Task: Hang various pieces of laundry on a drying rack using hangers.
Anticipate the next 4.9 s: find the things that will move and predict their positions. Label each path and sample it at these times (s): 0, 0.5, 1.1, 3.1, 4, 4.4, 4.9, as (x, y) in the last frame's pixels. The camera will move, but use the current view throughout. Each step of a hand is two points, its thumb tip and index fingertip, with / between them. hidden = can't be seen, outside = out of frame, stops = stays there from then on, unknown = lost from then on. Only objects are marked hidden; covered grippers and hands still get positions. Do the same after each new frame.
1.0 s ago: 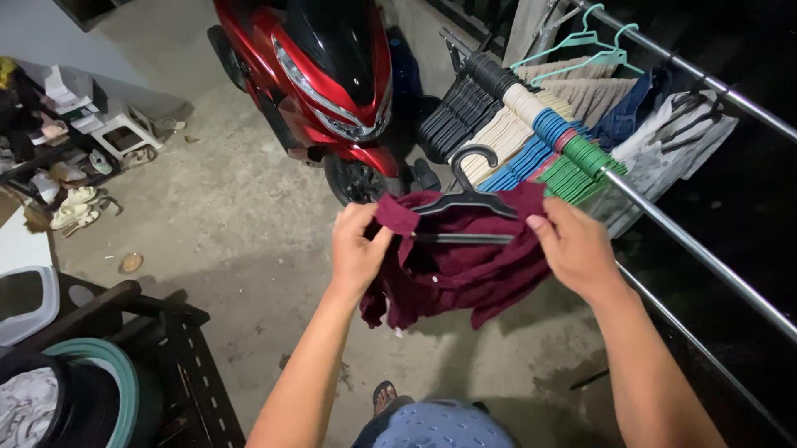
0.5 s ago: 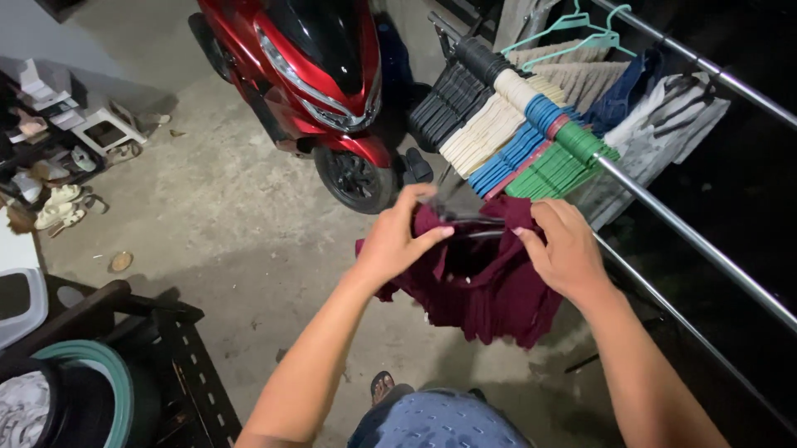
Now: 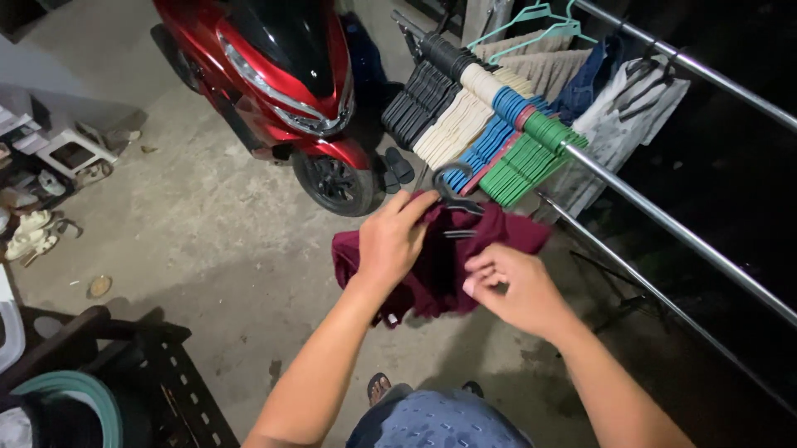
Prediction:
maroon button shirt: (438, 264) (453, 252) (473, 257) (742, 129) (735, 175) (606, 227) (585, 195)
black plastic hanger: (455, 203) (441, 199) (477, 193) (531, 42) (706, 97) (638, 183) (618, 121)
left hand: (425, 224)/(432, 195) (401, 218)/(413, 191) (444, 208)/(450, 185) (551, 42)/(553, 31) (712, 130)/(702, 109) (644, 204)/(630, 195) (624, 129)/(611, 130)
right hand: (489, 266)/(491, 260) (544, 229)/(531, 222) (557, 227)/(578, 203) outside (717, 280)/(738, 260) (741, 269)/(744, 258) (716, 252)/(720, 236)

